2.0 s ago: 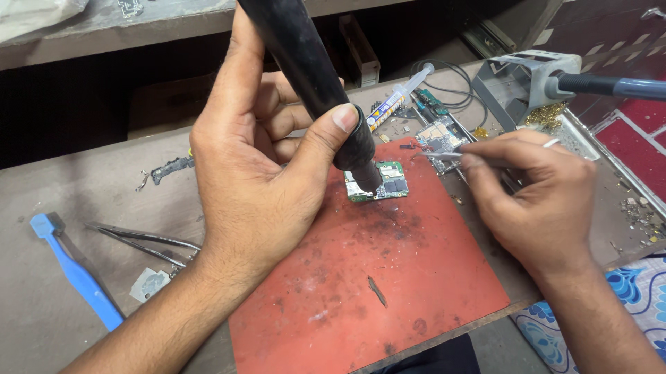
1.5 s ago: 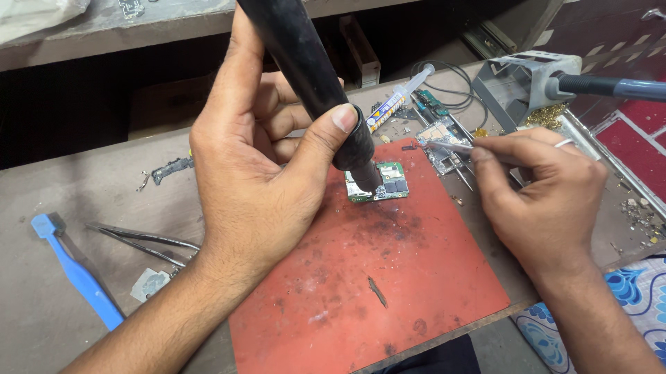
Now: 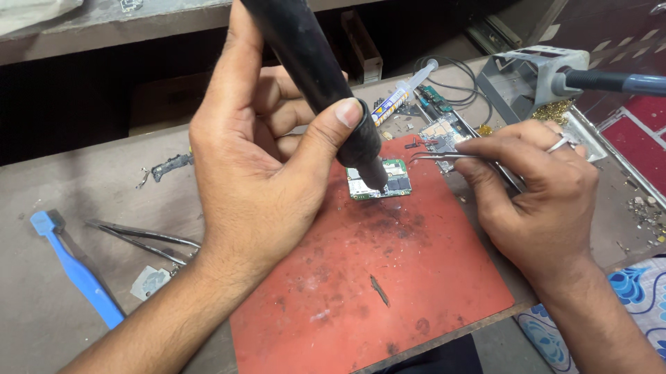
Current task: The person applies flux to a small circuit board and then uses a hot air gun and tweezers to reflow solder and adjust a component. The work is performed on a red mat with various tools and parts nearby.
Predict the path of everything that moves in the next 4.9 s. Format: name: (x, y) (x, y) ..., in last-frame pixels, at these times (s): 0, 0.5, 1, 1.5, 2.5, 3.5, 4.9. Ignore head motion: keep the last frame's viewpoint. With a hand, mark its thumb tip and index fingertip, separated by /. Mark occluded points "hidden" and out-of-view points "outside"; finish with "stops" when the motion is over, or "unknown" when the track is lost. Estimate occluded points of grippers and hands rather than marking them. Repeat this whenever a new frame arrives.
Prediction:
silver curved-tip tweezers: (468, 156) (458, 167) (441, 177) (457, 169) (482, 163) (458, 170) (434, 181)
right hand: (461, 160)/(466, 149) (450, 168)/(452, 162) (441, 178)/(439, 173) (450, 172)/(445, 163) (467, 153)/(471, 155) (457, 156)/(455, 119) (443, 181)/(435, 174)

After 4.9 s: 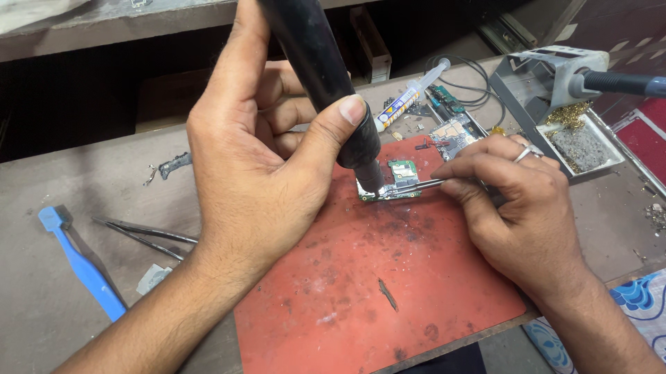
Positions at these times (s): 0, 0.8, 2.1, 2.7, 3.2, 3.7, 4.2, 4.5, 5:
left hand: (348, 109)/outside (349, 104)/outside (342, 106)/outside (345, 108)/outside (344, 106)/outside (344, 103)/outside (347, 101)/outside (341, 98)/outside (338, 100)/(294, 17)

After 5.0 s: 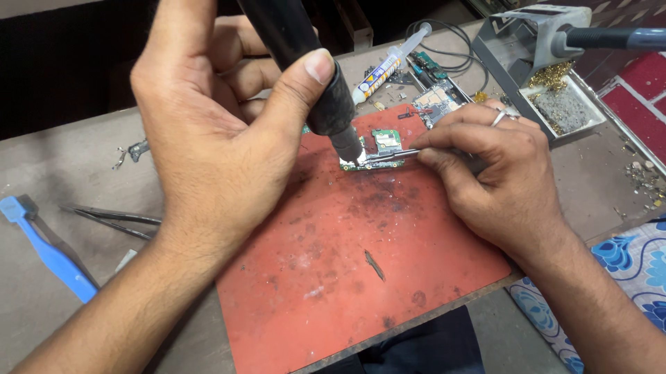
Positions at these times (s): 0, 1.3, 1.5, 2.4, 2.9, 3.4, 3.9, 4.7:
left hand: (313, 59)/outside (311, 47)/outside (303, 54)/(263, 72) (325, 44)/outside (323, 52)/outside (328, 55)/outside (323, 59)/outside (325, 57)/outside

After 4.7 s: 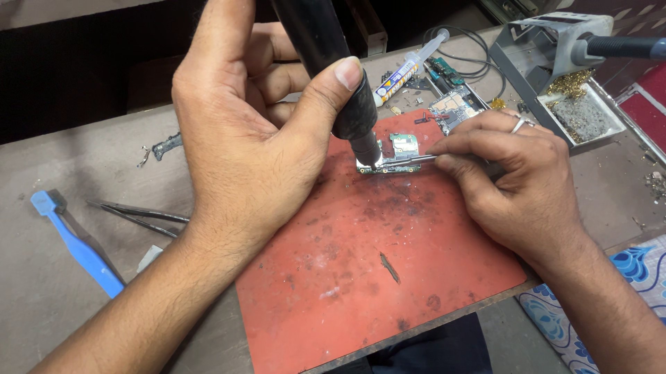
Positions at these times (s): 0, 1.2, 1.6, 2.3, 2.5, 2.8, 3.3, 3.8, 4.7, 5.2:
left hand: (344, 64)/outside (343, 61)/outside (342, 63)/outside (346, 63)/outside (344, 63)/outside (348, 60)/outside (344, 65)/outside (337, 71)/outside (334, 65)/(298, 25) (341, 53)/(301, 1)

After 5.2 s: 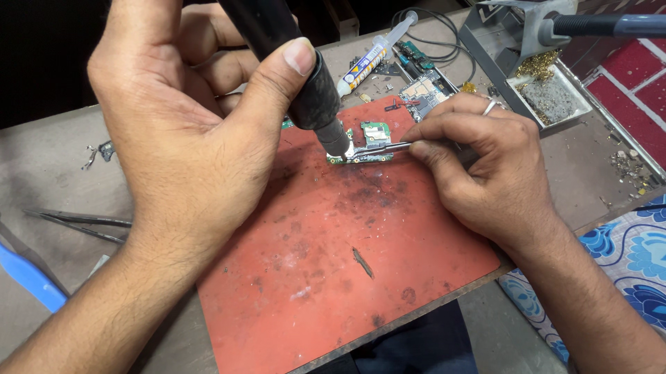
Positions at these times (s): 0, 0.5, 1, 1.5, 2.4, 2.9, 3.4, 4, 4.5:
left hand: (297, 40)/outside (289, 47)/(240, 14) (299, 56)/outside (298, 64)/outside (295, 68)/outside (297, 61)/outside (299, 55)/outside (300, 52)/outside (294, 57)/outside

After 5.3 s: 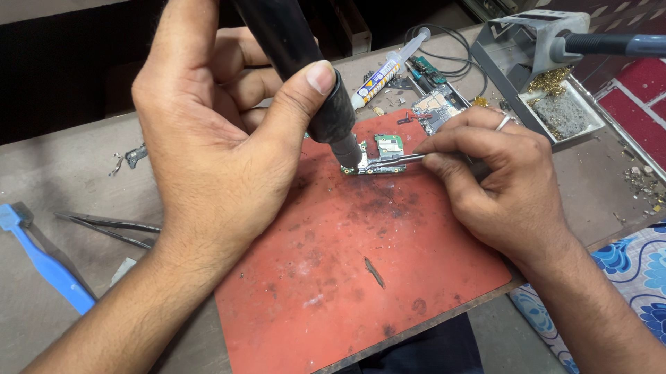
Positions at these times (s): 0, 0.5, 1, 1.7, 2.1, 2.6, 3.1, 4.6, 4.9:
silver curved-tip tweezers: (424, 157) (422, 157) (421, 157) (420, 158) (421, 156) (425, 155) (424, 157) (439, 146) (440, 149)
left hand: (308, 76)/outside (308, 77)/outside (314, 68)/outside (314, 73)/outside (312, 69)/outside (317, 63)/outside (315, 66)/outside stops
right hand: (435, 159)/(427, 150) (433, 159)/(425, 151) (433, 158)/(422, 152) (433, 158)/(422, 151) (433, 157)/(422, 152) (436, 157)/(429, 147) (436, 156)/(428, 148) (447, 148)/(439, 140) (451, 149)/(442, 142)

